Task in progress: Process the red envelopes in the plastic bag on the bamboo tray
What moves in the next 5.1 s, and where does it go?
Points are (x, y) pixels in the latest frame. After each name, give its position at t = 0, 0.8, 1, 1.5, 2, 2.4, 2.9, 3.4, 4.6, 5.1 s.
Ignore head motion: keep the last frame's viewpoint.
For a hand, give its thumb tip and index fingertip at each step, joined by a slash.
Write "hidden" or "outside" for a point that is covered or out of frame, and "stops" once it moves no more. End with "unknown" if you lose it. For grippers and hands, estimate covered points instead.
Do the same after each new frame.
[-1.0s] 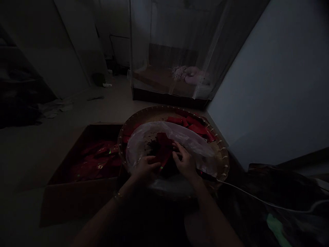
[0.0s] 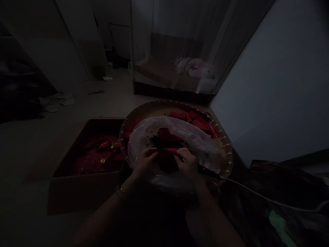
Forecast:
red foil packet: (167, 152) (166, 157) (166, 154) (165, 155) (158, 150) (158, 150) (159, 151) stops
left hand: (159, 153)/(157, 150) (159, 152)/(163, 151) (160, 153)/(159, 145) (163, 161)/(167, 151) (161, 156)/(159, 145) (160, 156)/(158, 145) (160, 156)/(159, 145) (162, 157)/(160, 145) stops
right hand: (174, 154)/(172, 155) (170, 156)/(165, 155) (171, 155)/(165, 154) (180, 149)/(170, 156) (175, 154)/(170, 147) (172, 152)/(168, 147) (173, 150)/(171, 146) (176, 148)/(175, 143) (170, 150)/(162, 145) (168, 156)/(165, 153)

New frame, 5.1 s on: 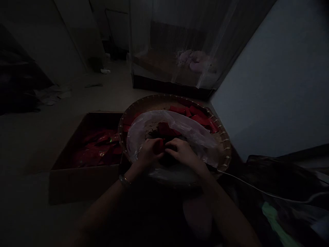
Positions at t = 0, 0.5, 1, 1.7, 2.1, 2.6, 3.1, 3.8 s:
red foil packet: (159, 146) (161, 147) (159, 146) (168, 149) (171, 149) (170, 149) (164, 145) (176, 158)
black corded heat-sealing clamp: (207, 167) (207, 167) (207, 167) (207, 167) (207, 167) (207, 167) (199, 161) (200, 156)
left hand: (162, 151)/(161, 140) (163, 152)/(162, 140) (162, 152)/(161, 140) (165, 160)/(164, 156) (168, 159)/(168, 155) (167, 161)/(167, 157) (167, 159)/(167, 152) (175, 170)/(178, 164)
right hand: (167, 150)/(164, 147) (165, 143)/(163, 136) (164, 150)/(165, 146) (177, 144)/(179, 147) (176, 143)/(178, 137) (186, 138)/(182, 143) (186, 161)/(185, 151) (182, 152)/(182, 145)

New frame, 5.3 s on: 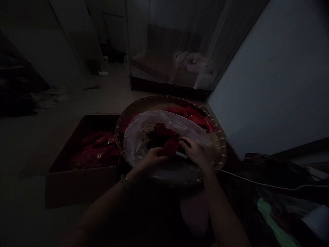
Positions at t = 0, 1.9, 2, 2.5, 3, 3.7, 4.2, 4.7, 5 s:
red foil packet: hidden (165, 137) (165, 143) (165, 141) (166, 142) (167, 148) (157, 143) (156, 142) (154, 142)
left hand: (169, 159)/(170, 156) (158, 144)/(153, 133) (162, 148)/(163, 142) (162, 144)/(161, 140) (157, 141)/(161, 140) (163, 155)/(167, 143) (159, 149)/(158, 138) (158, 147)/(157, 137) (157, 146)/(155, 136)
right hand: (180, 142)/(178, 138) (174, 139)/(168, 138) (173, 142)/(167, 139) (169, 143)/(169, 133) (170, 144)/(168, 144) (166, 147)/(161, 152) (170, 152)/(167, 142) unknown

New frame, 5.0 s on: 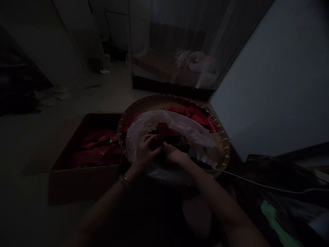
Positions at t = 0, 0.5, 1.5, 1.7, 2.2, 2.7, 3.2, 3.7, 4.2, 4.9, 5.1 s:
left hand: (160, 146)/(158, 135) (159, 145)/(158, 135) (160, 146)/(157, 136) (160, 146)/(158, 136) (162, 148)/(160, 137) (163, 151)/(162, 138) (163, 151)/(163, 139) (164, 153)/(164, 141) (162, 151)/(161, 139) stops
right hand: (165, 158)/(158, 150) (162, 155)/(157, 149) (163, 154)/(159, 152) (166, 152)/(161, 148) (173, 144)/(172, 140) (173, 141)/(172, 134) (171, 143)/(166, 140) (172, 142)/(166, 140) (169, 142)/(167, 139) (172, 135)/(171, 133) (168, 144)/(166, 139)

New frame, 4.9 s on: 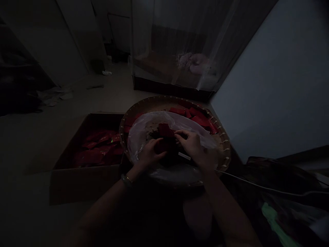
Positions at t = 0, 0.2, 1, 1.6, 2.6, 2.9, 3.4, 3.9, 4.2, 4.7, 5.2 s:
red foil packet: (163, 145) (162, 146) (170, 147) (184, 153) (167, 146) (168, 147) (171, 149) (177, 156) (175, 152) (172, 148) (176, 155)
black corded heat-sealing clamp: (195, 161) (195, 161) (195, 161) (195, 161) (194, 160) (196, 162) (202, 155) (202, 153) (201, 159) (197, 160) (201, 154)
left hand: (165, 152)/(163, 139) (166, 152)/(163, 138) (167, 158)/(166, 156) (156, 142)/(158, 134) (168, 159)/(167, 155) (168, 161)/(169, 156) (171, 161)/(171, 157) (176, 167)/(176, 165) (176, 165)/(176, 162) (172, 160)/(172, 158) (175, 166)/(176, 162)
right hand: (174, 135)/(172, 134) (169, 145)/(168, 140) (176, 138)/(175, 139) (182, 139)/(181, 142) (185, 163)/(181, 153) (184, 164)/(182, 153) (189, 154)/(189, 145) (185, 150)/(184, 142) (182, 154)/(183, 141) (190, 163)/(187, 153) (190, 153)/(189, 145)

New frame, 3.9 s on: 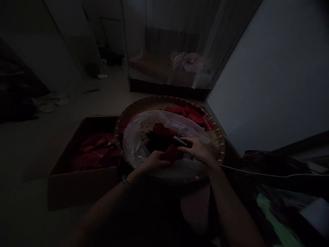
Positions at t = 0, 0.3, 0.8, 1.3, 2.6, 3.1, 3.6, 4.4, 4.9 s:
red foil packet: (172, 154) (170, 150) (167, 147) (171, 153) (137, 133) hidden hidden hidden hidden
red foil packet: hidden hidden hidden hidden hidden (160, 129) (163, 129) (164, 146) (165, 149)
black corded heat-sealing clamp: (191, 148) (191, 154) (191, 156) (191, 149) (190, 159) stops
left hand: (171, 165)/(172, 163) (171, 162)/(171, 160) (168, 158)/(168, 156) (170, 163)/(172, 160) (151, 142)/(152, 139) (150, 141)/(151, 139) (151, 142)/(150, 139) (159, 149)/(159, 144) (159, 150)/(160, 146)
right hand: (179, 147)/(179, 140) (177, 151)/(177, 139) (186, 160)/(184, 151) (184, 150)/(184, 143) (175, 134)/(172, 138) unknown

